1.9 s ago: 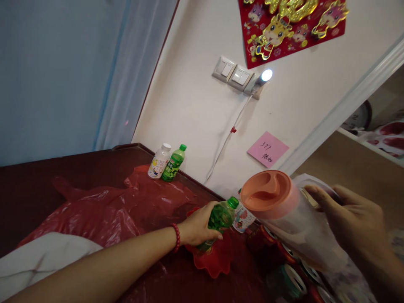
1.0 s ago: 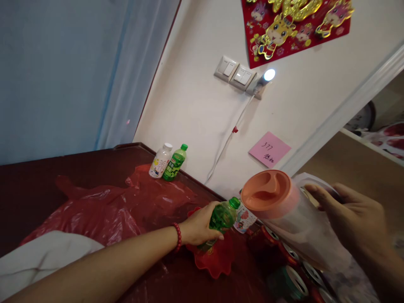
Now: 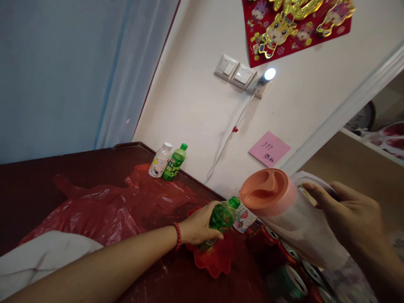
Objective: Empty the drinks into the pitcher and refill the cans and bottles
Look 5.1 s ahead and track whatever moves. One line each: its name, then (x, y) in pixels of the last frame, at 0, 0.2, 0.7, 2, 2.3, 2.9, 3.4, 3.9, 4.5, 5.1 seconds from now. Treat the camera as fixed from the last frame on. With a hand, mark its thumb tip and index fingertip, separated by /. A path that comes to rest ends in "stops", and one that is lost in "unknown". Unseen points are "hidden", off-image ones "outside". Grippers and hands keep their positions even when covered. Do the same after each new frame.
right hand: (305, 183)/(321, 201) (304, 183)/(321, 201) (305, 183)/(320, 200) (308, 184)/(326, 203) (308, 182)/(327, 203) (309, 183)/(326, 202) (310, 184)/(327, 203) (310, 183)/(329, 203) (311, 184)/(330, 204) (311, 183)/(332, 204)

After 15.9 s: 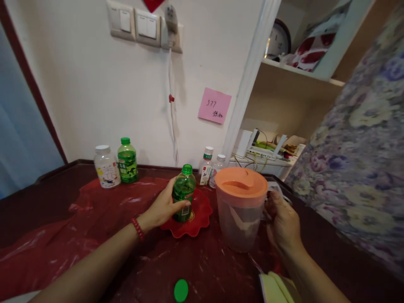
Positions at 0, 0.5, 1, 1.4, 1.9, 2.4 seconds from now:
clear pitcher with orange lid: (241, 209) (266, 210) (256, 207) stops
green bottle cap: (181, 290) (181, 290) (181, 290) (185, 231) (189, 164) (184, 168)
right hand: (271, 191)/(272, 209) (289, 202)/(273, 199) unknown

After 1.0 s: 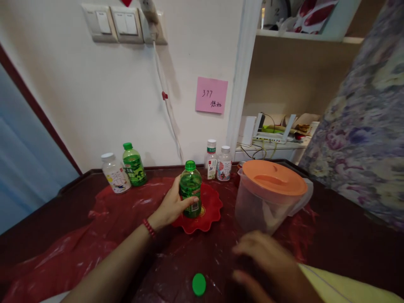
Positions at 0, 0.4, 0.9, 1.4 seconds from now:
green bottle cap: (199, 284) (194, 228) (189, 161) (186, 165)

